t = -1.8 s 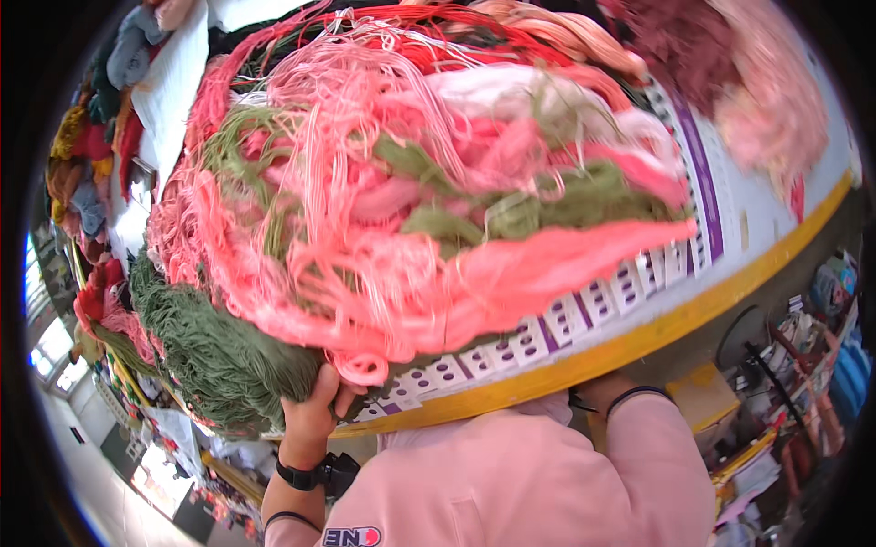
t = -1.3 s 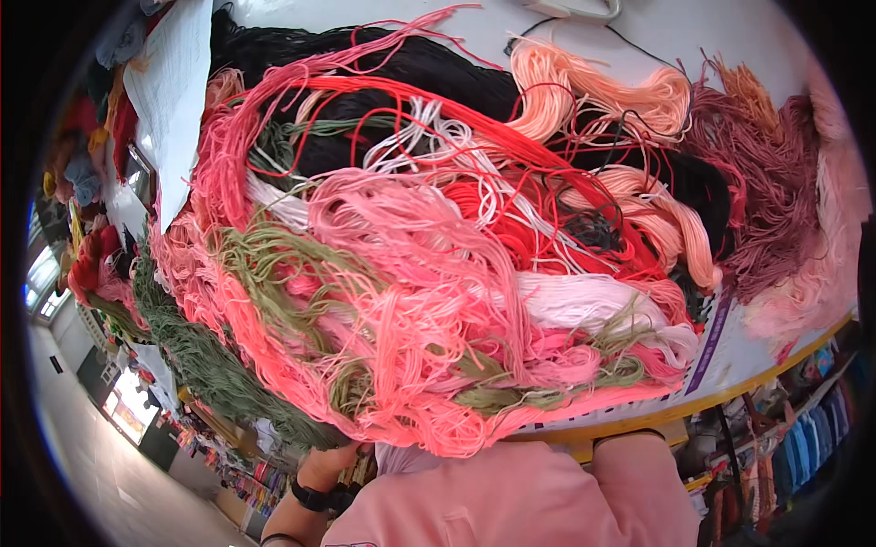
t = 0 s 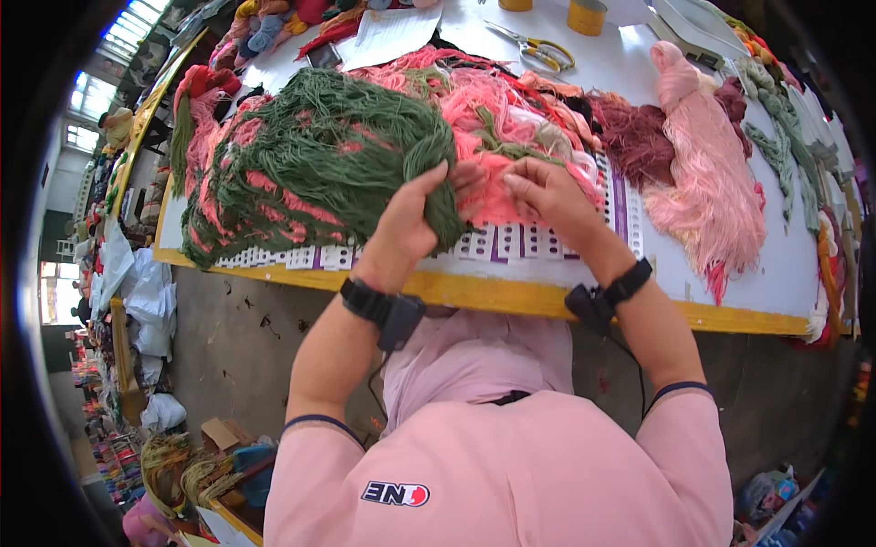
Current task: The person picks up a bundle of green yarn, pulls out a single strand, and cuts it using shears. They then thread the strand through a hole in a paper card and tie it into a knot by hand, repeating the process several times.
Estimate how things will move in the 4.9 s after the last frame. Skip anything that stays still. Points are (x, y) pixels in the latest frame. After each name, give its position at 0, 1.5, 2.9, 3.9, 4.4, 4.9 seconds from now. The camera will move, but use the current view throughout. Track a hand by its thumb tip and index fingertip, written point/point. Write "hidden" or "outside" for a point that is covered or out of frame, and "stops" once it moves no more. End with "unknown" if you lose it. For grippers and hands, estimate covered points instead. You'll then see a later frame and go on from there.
dark green yarn bundle: (349, 148) (365, 148) (367, 151) stops
left hand: (444, 164)/(474, 166) (472, 207)/(473, 185) (473, 215)/(473, 185) (464, 212)/(464, 187) stops
right hand: (508, 182)/(503, 183) (499, 200)/(495, 209) (482, 205)/(481, 206) (503, 202)/(494, 211) (489, 211)/(486, 216) (490, 217)/(487, 220)

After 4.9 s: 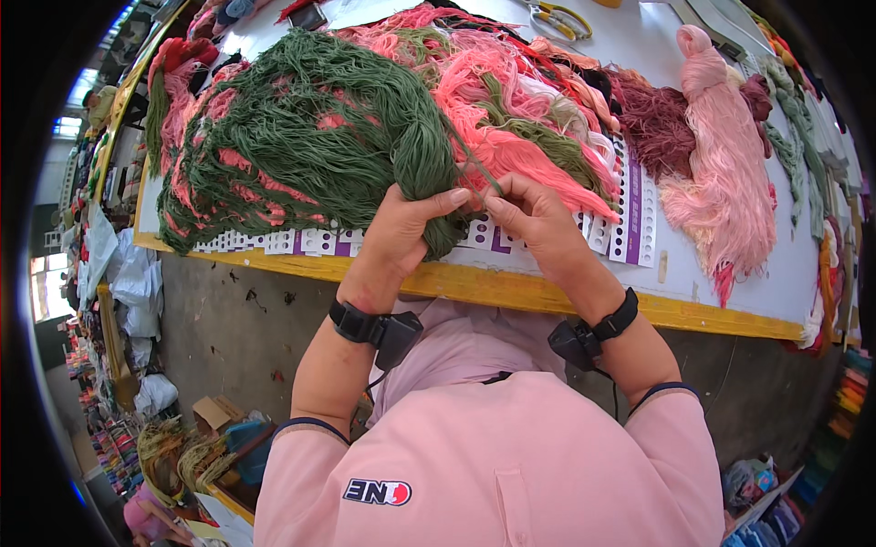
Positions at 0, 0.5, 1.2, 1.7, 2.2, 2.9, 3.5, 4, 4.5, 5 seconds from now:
dark green yarn bundle: (345, 134) (343, 135) (274, 133) (341, 135) (350, 142) (350, 144) (360, 149) (258, 143) (210, 61) (369, 122)
length of green yarn: (485, 175) (480, 175) (551, 146) (613, 245) (618, 247) (615, 251) (607, 257) (396, 192) (418, 175) hidden
left hand: (464, 195)/(464, 167) (465, 191)/(461, 171) (188, 145)/(201, 123) (462, 182)/(471, 194) (488, 216)/(494, 213) (474, 210)/(474, 209) (512, 223)/(506, 220) (158, 158)/(162, 159) outside (457, 158)/(495, 155)
right hand: (490, 204)/(485, 206) (485, 204)/(482, 207) (728, 200)/(723, 190) (541, 211)/(539, 210) (527, 213)/(529, 211) (525, 216)/(528, 209) (528, 215)/(530, 226) (522, 215)/(536, 234) (533, 204)/(515, 154) (487, 200)/(484, 202)

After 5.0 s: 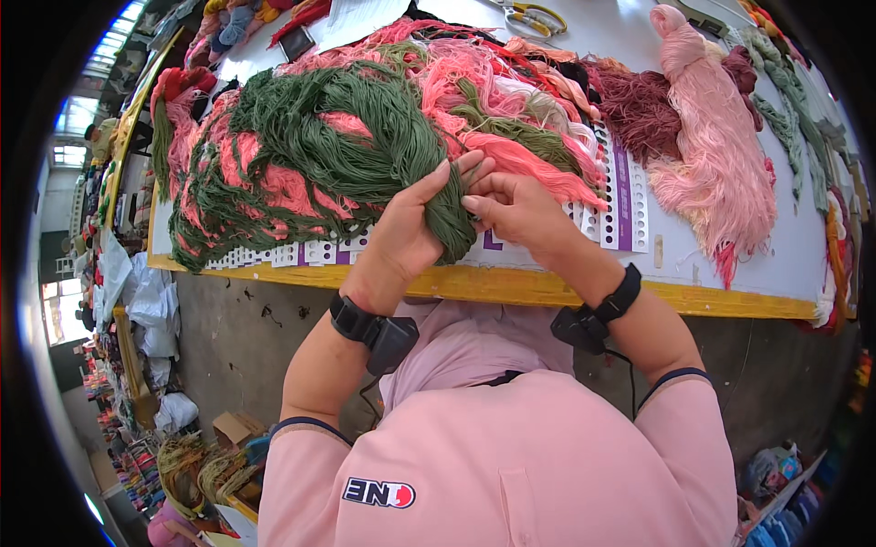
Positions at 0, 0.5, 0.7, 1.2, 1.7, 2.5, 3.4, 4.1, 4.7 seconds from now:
dark green yarn bundle: (356, 137) (349, 142) (346, 143) (346, 146) (344, 146) (345, 147) (346, 147) (343, 146) (255, 163)
length of green yarn: hidden (467, 154) (464, 156) (469, 162) (473, 170) (475, 190) (477, 189) (479, 187) (708, 186)
left hand: (440, 163)/(478, 156) (439, 176)/(468, 165) (440, 181)/(469, 169) (432, 177)/(470, 168) (430, 176)/(470, 167) (426, 178)/(465, 170) (428, 177)/(467, 171) (418, 186)/(443, 191) (153, 185)/(157, 171)
right hand: (473, 200)/(471, 202) (487, 206)/(485, 210) (491, 207)/(487, 212) (469, 206)/(465, 209) (471, 202)/(466, 210) (468, 222)/(467, 224) (465, 219)/(466, 220) (488, 216)/(485, 219) (809, 215)/(813, 214)

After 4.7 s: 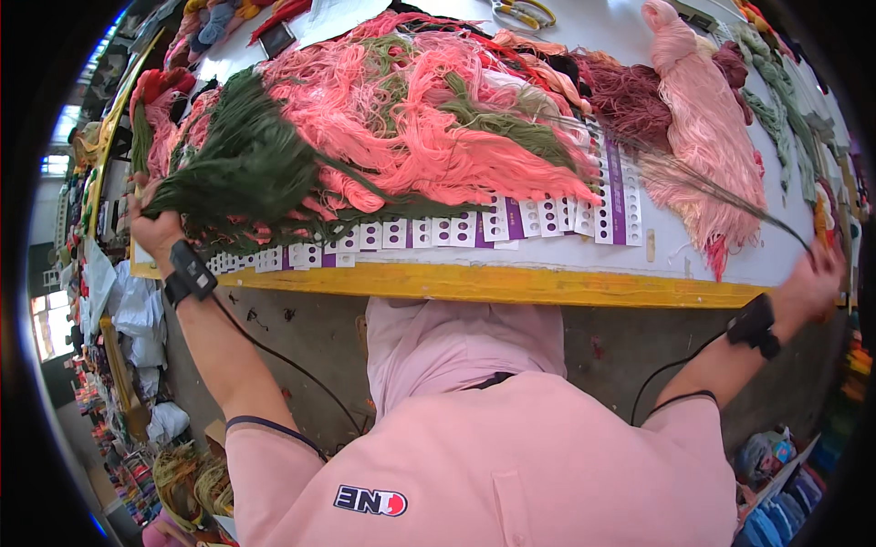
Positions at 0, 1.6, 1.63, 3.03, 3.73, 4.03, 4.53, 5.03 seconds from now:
dark green yarn bundle: (239, 164) (360, 151) (359, 151) (377, 143) (242, 144) (334, 104) (345, 138) (343, 138)
length of green yarn: (698, 181) (672, 239) (671, 238) (616, 234) (399, 168) (469, 195) hidden hidden
left hand: (136, 189)/(140, 176) (497, 211)/(495, 210) (497, 212)/(496, 211) (508, 202)/(505, 206) (179, 91)/(184, 88) (414, 93)/(444, 103) (444, 169)/(482, 174) (474, 198)/(479, 177)
right hand: (800, 210)/(804, 208) (534, 207)/(535, 197) (534, 208)/(535, 197) (548, 221)/(557, 240) (524, 209)/(525, 219) (543, 179)/(527, 176) (486, 196)/(486, 201) (498, 203)/(490, 215)

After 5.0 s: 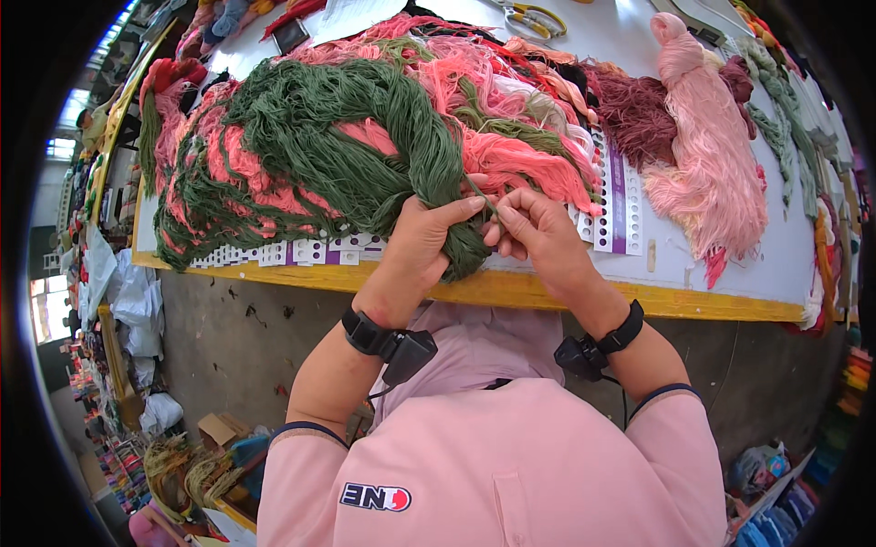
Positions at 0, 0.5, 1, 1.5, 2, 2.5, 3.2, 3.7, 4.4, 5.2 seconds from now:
dark green yarn bundle: (349, 137) (351, 136) (354, 137) (353, 134) (350, 140) (265, 149) (374, 151) (378, 153) (383, 144) (356, 139)
length of green yarn: (478, 190) (481, 194) (483, 190) (482, 189) (480, 187) (714, 243) (665, 231) (664, 232) (667, 249) (508, 205)
left hand: (478, 202)/(484, 181) (479, 204)/(484, 185) (470, 196)/(478, 181) (454, 175)/(484, 177) (416, 167)/(427, 176) (160, 150)/(164, 136) (542, 219)/(539, 214) (541, 220)/(538, 210) (532, 200)/(532, 201) (447, 141)/(484, 153)
right hand: (502, 208)/(494, 220) (509, 202)/(501, 213) (491, 220)/(487, 220) (499, 209)/(490, 213) (517, 210)/(505, 217) (819, 295)/(818, 304) (562, 207)/(564, 210) (551, 214)/(552, 204) (551, 219)/(557, 219) (557, 183)/(551, 193)

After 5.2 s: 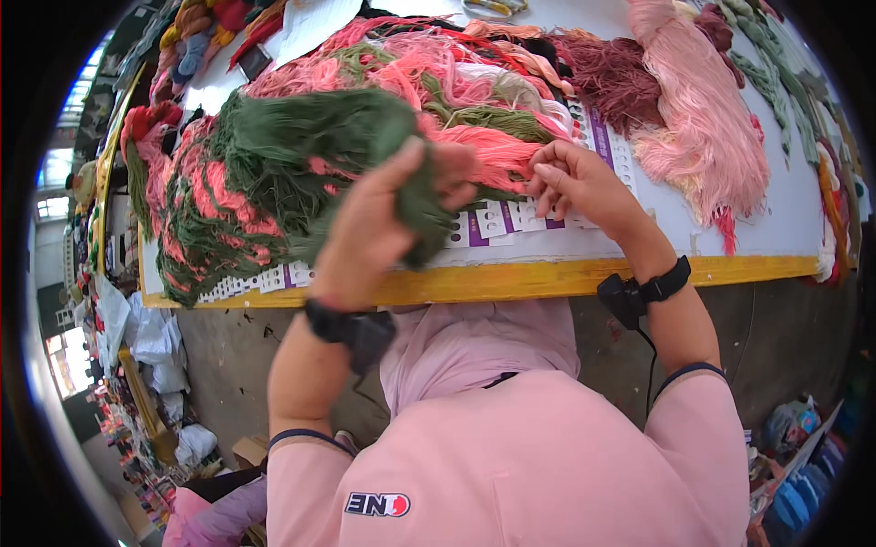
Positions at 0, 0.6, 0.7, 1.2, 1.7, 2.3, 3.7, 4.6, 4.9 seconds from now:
dark green yarn bundle: (322, 157) (335, 172) (336, 172) (334, 171) (335, 172) (333, 172) (339, 172) (254, 180) (269, 162)
length of green yarn: hidden (465, 189) (473, 198) (476, 200) (468, 189) (472, 189) (479, 192) (631, 129) (743, 217)
left hand: (413, 141)/(455, 147) (437, 184)/(458, 169) (456, 191)/(464, 169) (465, 202)/(466, 171) (444, 188)/(467, 168) (434, 181)/(473, 166) (464, 210)/(458, 166) (177, 202)/(174, 219) (298, 158)/(302, 165)
right hand: (537, 164)/(534, 175) (490, 198)/(484, 209) (492, 201)/(488, 214) (494, 201)/(488, 213) (490, 206)/(484, 212) (486, 217)/(476, 218) (487, 210)/(485, 211) (783, 150)/(786, 166) (678, 167)/(670, 161)

